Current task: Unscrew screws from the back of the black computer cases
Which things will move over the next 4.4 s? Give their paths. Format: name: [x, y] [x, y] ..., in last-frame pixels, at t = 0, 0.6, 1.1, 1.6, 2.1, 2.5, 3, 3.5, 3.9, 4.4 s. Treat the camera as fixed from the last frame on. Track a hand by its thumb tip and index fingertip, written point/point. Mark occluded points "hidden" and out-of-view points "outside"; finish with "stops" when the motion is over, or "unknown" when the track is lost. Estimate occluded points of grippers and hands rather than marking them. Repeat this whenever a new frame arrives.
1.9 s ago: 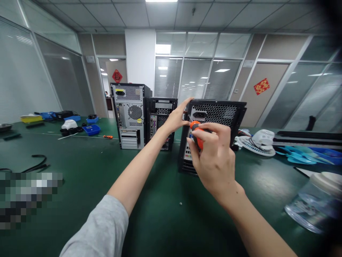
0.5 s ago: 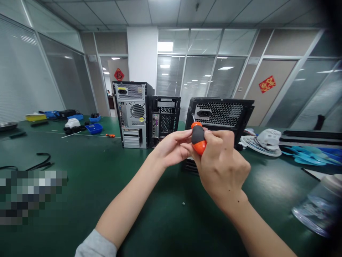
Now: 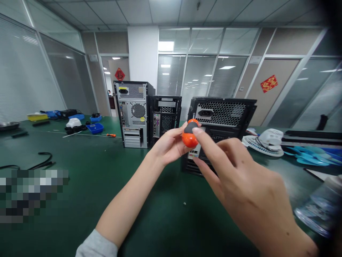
orange and black screwdriver: [192, 131] [197, 135] [196, 135] [195, 134] [195, 134] [197, 134] [199, 134] [201, 135] [201, 136] [200, 138]
left hand: [188, 126]/[200, 124] [192, 126]/[198, 132] [191, 125]/[199, 132] [190, 124]/[202, 129] [189, 125]/[200, 131] [189, 126]/[200, 132] [193, 130]/[214, 132] [194, 135]/[213, 133] [195, 137]/[213, 132] [194, 136]/[209, 133]
right hand: [210, 156]/[196, 132] [221, 159]/[188, 141] [222, 157]/[190, 143] [215, 155]/[189, 142] [199, 152]/[194, 143] [198, 149]/[201, 148] [199, 149]/[209, 159] [198, 148]/[212, 158] [200, 146]/[218, 163] [200, 157]/[217, 150]

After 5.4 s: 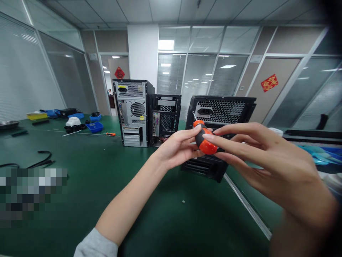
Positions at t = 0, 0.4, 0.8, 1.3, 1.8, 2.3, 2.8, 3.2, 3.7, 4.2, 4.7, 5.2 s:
orange and black screwdriver: [203, 133] [205, 133] [207, 132] [207, 132] [207, 132] [207, 132] [208, 132] stops
left hand: [201, 126]/[209, 129] [204, 123]/[212, 131] [206, 120]/[213, 129] [207, 118]/[214, 133] [199, 117]/[211, 129] [198, 124]/[210, 126] [199, 126]/[209, 129] [199, 128]/[208, 131] [200, 129]/[212, 128] [202, 133]/[214, 129] stops
right hand: [224, 149]/[203, 141] [225, 151]/[202, 142] [225, 150]/[203, 142] [224, 149]/[205, 144] [221, 149]/[208, 143] [218, 150]/[212, 142] [218, 148]/[214, 148] [218, 148]/[219, 151] [214, 145]/[210, 134] [212, 147]/[218, 141] [210, 150]/[224, 144] [208, 153]/[221, 143]

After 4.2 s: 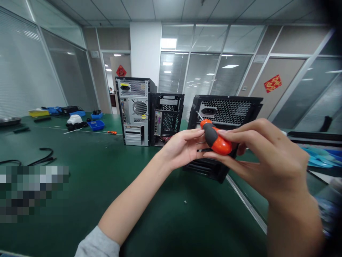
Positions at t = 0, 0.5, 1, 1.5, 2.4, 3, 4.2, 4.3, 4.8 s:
left hand: [204, 133]/[215, 129] [205, 132]/[216, 131] [204, 131]/[213, 131] [203, 131]/[213, 130] [203, 129]/[213, 129] [207, 126]/[216, 127] [211, 124]/[211, 133] [211, 124]/[211, 133] [205, 124]/[212, 130]
right hand: [213, 147]/[219, 141] [211, 150]/[224, 144] [209, 153]/[221, 143] [211, 153]/[220, 146] [224, 153]/[210, 142] [227, 154]/[209, 145] [224, 156]/[207, 148] [221, 155]/[208, 148] [217, 150]/[216, 150]

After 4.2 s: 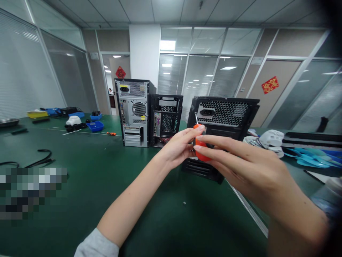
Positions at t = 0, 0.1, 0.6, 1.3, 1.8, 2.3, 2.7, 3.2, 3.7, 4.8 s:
left hand: [204, 127]/[204, 136] [203, 126]/[204, 136] [198, 127]/[205, 132] [197, 128]/[205, 131] [200, 129]/[207, 132] [198, 133]/[211, 132] [199, 136]/[212, 132] [201, 136]/[211, 133] [200, 133]/[211, 132] [198, 130]/[207, 131]
right hand: [215, 159]/[197, 152] [213, 158]/[198, 151] [208, 153]/[206, 153] [204, 154]/[214, 159] [206, 151]/[208, 145] [207, 151]/[216, 152] [206, 152]/[221, 153] [202, 155]/[222, 154] [201, 159]/[222, 155] [209, 163]/[202, 153]

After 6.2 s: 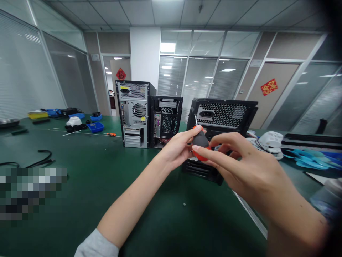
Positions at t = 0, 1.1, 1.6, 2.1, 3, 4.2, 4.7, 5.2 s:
left hand: [201, 126]/[207, 133] [199, 130]/[204, 134] [199, 130]/[207, 133] [199, 133]/[208, 134] [198, 136]/[216, 132] [198, 134]/[210, 132] [198, 130]/[208, 130] [199, 129]/[208, 131]
right hand: [219, 157]/[195, 150] [208, 157]/[206, 155] [208, 156]/[212, 161] [208, 156]/[216, 162] [208, 155]/[219, 162] [207, 162]/[210, 155] [219, 163]/[195, 154] [225, 163]/[197, 152]

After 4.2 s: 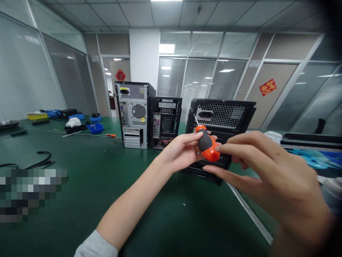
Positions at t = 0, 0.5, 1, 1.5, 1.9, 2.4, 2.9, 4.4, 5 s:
left hand: [201, 134]/[213, 132] [201, 131]/[211, 130] [202, 129]/[212, 131] [204, 130]/[213, 132] [207, 129]/[213, 133] [212, 130]/[214, 134] [212, 130]/[215, 136] [204, 130]/[212, 133] [203, 133]/[215, 134]
right hand: [212, 162]/[215, 155] [225, 164]/[200, 154] [231, 164]/[201, 153] [230, 162]/[202, 150] [227, 161]/[203, 151] [219, 161]/[205, 154] [218, 160]/[208, 154] [213, 155]/[225, 164] [210, 156]/[227, 164]

